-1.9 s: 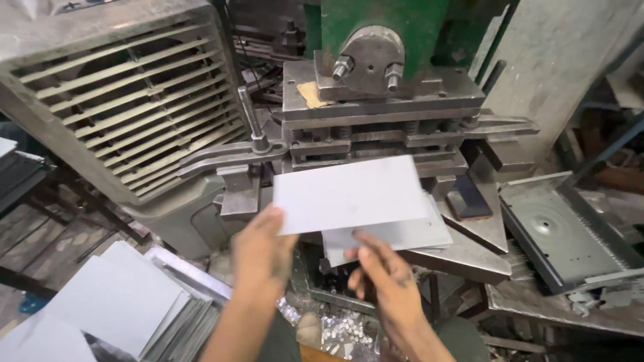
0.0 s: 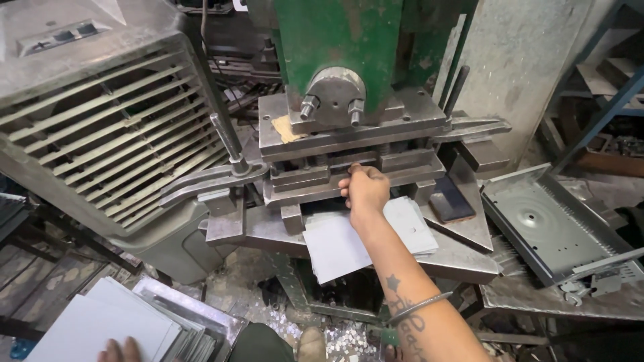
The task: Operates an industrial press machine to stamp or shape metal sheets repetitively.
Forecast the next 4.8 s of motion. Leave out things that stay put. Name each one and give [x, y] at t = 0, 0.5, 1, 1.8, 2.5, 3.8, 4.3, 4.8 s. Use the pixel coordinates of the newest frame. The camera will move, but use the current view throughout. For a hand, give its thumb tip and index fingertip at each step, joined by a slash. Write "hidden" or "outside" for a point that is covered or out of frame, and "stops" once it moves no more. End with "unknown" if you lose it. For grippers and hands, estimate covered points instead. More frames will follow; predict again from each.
light grey metal sheet: [352, 167] [363, 219] [356, 242] [356, 242] [356, 242] [356, 242] hidden hidden
light grey metal sheet: [96, 333] [96, 333] [118, 293] [346, 170] [349, 165] [351, 164] [374, 234] [372, 235]
light grey metal sheet: hidden hidden [136, 320] [136, 320] [136, 320] [136, 320] [136, 320] [181, 281]
right hand: [356, 167]/[349, 172] [365, 247]/[360, 252] [363, 270]/[355, 284] [353, 175]/[346, 178] [359, 168]/[354, 168] [354, 164]/[350, 168] [376, 258]/[370, 262] [360, 276]/[351, 284]

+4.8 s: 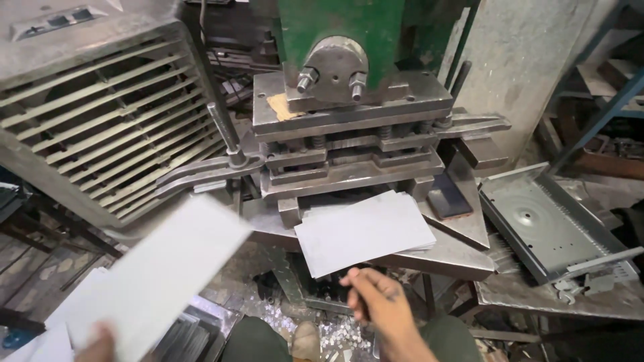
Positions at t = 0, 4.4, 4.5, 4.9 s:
light grey metal sheet: [161, 282] [343, 235] stops
left hand: [128, 312]/[147, 297] [192, 328]/[175, 311] [182, 336]/[141, 318] outside/[157, 344]
right hand: [352, 273]/[343, 282] [366, 261]/[359, 277] [366, 278]/[360, 296] unknown

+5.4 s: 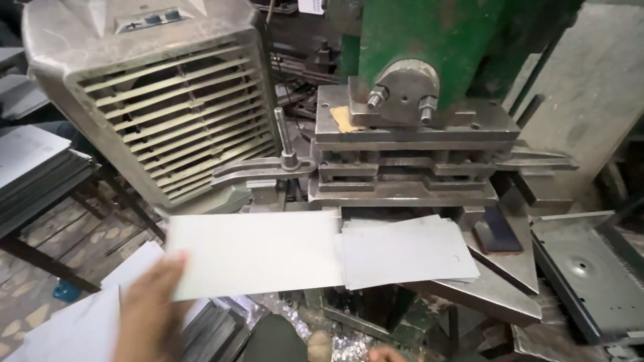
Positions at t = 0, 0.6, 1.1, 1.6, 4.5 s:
light grey metal sheet: [256, 253] [395, 180] [399, 174] [403, 174] [383, 254]
light grey metal sheet: hidden [163, 290] [163, 290] [163, 290] [182, 288]
left hand: [181, 263]/[189, 257] [346, 207]/[351, 204] [293, 340]/[297, 331] [297, 342]/[298, 335] [113, 341]/[134, 332]
right hand: [372, 344]/[366, 346] [402, 189]/[395, 190] [415, 179]/[407, 182] [415, 178]/[402, 188] [348, 327]/[339, 329]

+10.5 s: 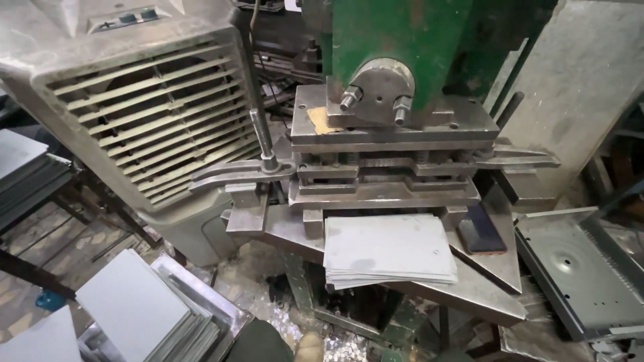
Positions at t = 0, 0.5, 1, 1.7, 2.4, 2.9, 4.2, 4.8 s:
light grey metal sheet: hidden hidden [292, 289] [363, 190] [400, 205] [399, 177] [408, 176] [403, 172]

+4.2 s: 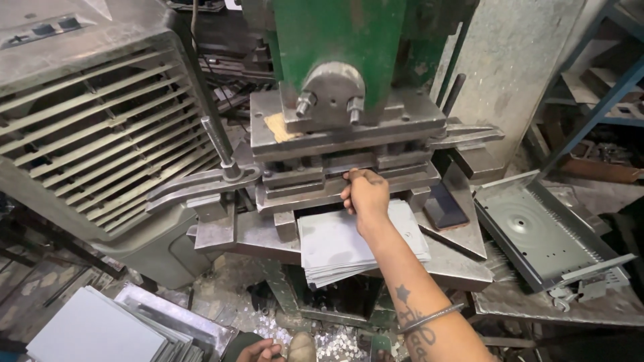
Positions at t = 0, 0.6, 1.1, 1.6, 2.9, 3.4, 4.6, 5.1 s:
light grey metal sheet: [348, 169] [343, 165] [356, 233] [335, 242] stops
light grey metal sheet: [93, 332] [93, 332] [93, 332] [93, 332] [256, 237] [335, 186] [335, 169] [341, 167]
left hand: [266, 352]/[269, 342] [264, 359]/[268, 339] [250, 350]/[255, 338] [153, 357]/[145, 349] [186, 264]/[201, 260] [276, 192]/[285, 195] [263, 356]/[270, 348] [262, 356]/[270, 347]
right hand: [356, 173]/[344, 176] [354, 170]/[347, 173] [367, 257]/[358, 271] [363, 282]/[353, 300] [350, 287]/[335, 288] [344, 199]/[341, 202] [340, 173]/[335, 174] [341, 175]/[334, 177]

